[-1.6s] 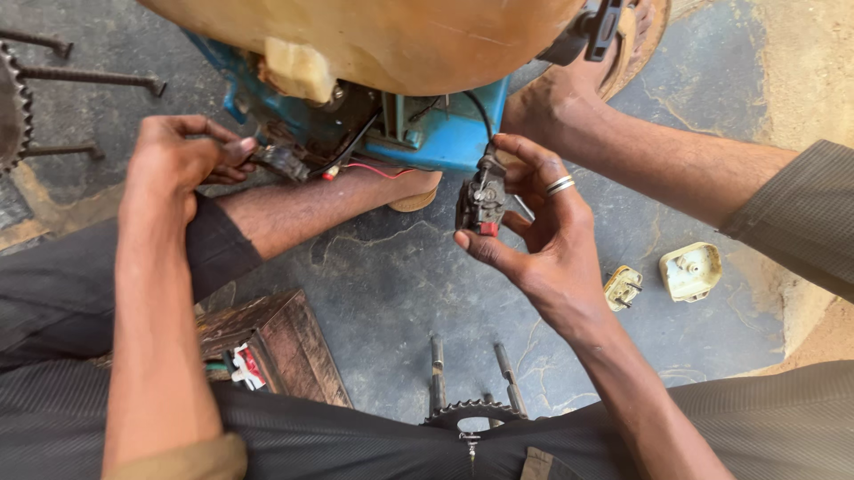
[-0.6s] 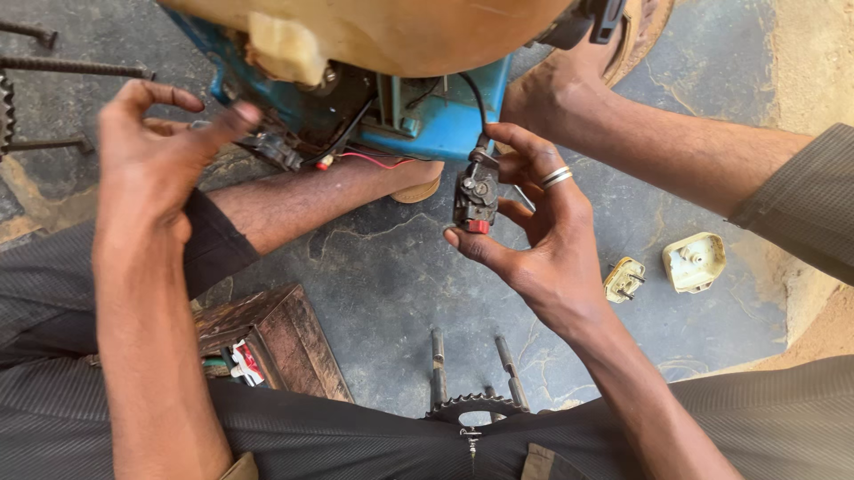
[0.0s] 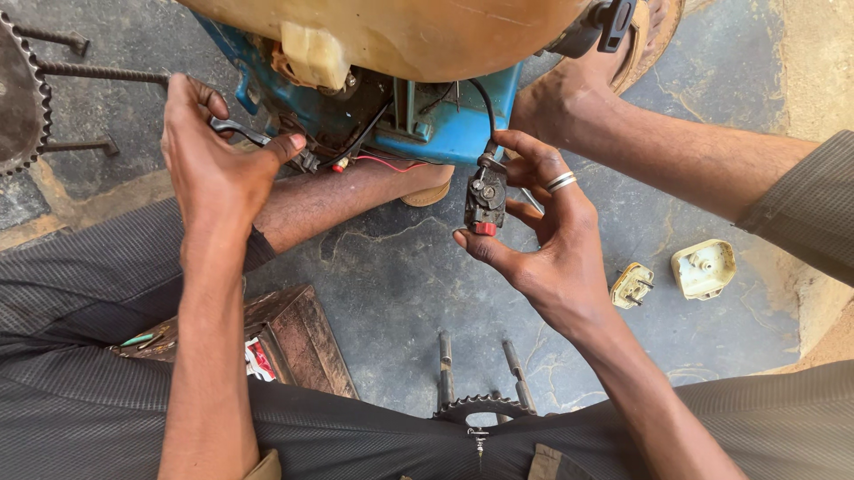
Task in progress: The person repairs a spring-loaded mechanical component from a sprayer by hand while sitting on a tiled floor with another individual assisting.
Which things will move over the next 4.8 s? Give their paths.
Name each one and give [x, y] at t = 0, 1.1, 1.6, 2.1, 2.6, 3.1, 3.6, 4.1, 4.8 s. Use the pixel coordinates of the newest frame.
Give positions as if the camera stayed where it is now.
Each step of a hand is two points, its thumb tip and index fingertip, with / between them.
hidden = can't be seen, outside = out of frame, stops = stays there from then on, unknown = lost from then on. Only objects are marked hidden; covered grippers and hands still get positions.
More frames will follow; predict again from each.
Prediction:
small dark carburetor with red knob: [486, 199] [489, 197] [492, 198] [495, 185] [504, 180] [491, 192] [491, 182] [487, 186] [487, 197]
left hand: [304, 135]/[219, 116] [286, 128]/[232, 104] [262, 149]/[263, 149] [368, 155]/[358, 154] [480, 189]/[487, 161] [464, 204]/[474, 169] [467, 197]/[465, 175] [467, 182]/[471, 170] [468, 189]/[473, 181]
right hand: [453, 242]/[493, 138] [458, 239]/[498, 137] [460, 239]/[502, 138] [469, 227]/[526, 153] [482, 226]/[528, 151] [471, 239]/[520, 161] [473, 227]/[521, 157] [480, 231]/[522, 145] [479, 229]/[492, 164]

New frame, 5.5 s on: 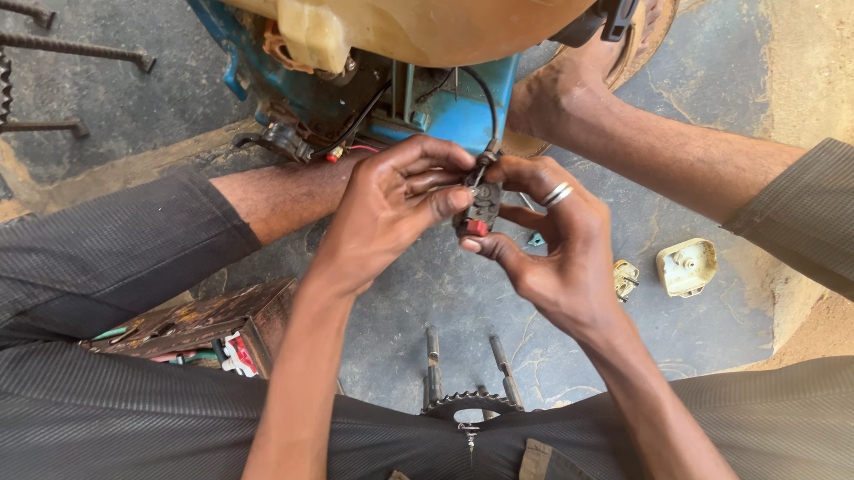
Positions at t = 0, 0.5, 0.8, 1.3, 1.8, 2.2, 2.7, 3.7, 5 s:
left hand: [472, 199]/[472, 166] [473, 177]/[475, 173] [478, 174]/[475, 178] [482, 172]/[479, 176] [479, 178]/[482, 161] [474, 171]/[479, 173] [475, 180]/[481, 173] [468, 194]/[471, 168] [468, 211]/[467, 163]
right hand: [467, 243]/[488, 178] [466, 238]/[508, 176] [474, 230]/[502, 183] [473, 229]/[500, 181] [481, 227]/[499, 172] [470, 226]/[495, 176] [473, 225]/[496, 176] [469, 229]/[488, 176] [469, 229]/[484, 171]

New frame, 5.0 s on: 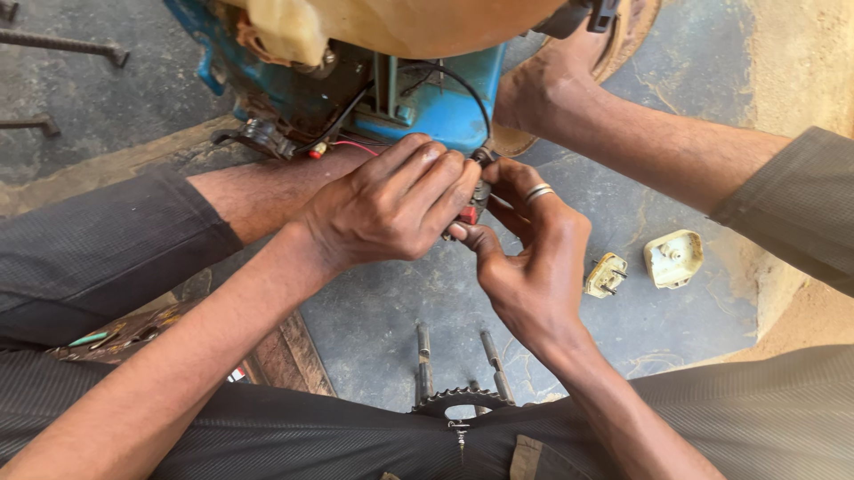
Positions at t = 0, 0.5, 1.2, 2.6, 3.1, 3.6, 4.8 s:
small dark carburetor with red knob: [474, 201] [467, 196] [460, 200] hidden hidden hidden [747, 271]
left hand: [467, 210]/[466, 161] [432, 177]/[464, 146] [421, 190]/[446, 153] [580, 133]/[577, 121] unknown
right hand: [467, 229]/[483, 169] [455, 219]/[484, 171] [450, 222]/[478, 164] unknown

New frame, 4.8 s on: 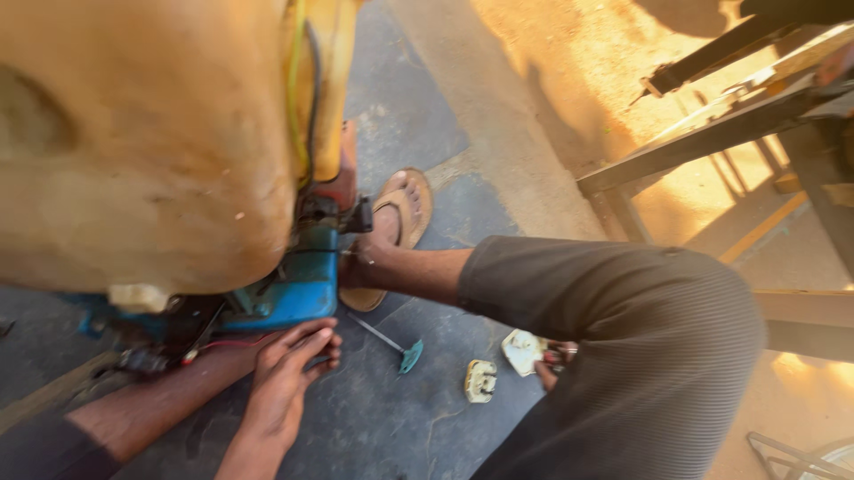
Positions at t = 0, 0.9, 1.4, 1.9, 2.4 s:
small dark carburetor with red knob: [556, 356] [474, 343] [532, 345] [589, 347] hidden
left hand: [322, 335]/[334, 326] [498, 374]/[504, 348] [500, 369]/[513, 347] [397, 304]/[384, 291] outside
right hand: [364, 354]/[369, 329] [459, 354]/[470, 330] [493, 417]/[500, 394] [474, 388]/[478, 366] [539, 234]/[548, 208]

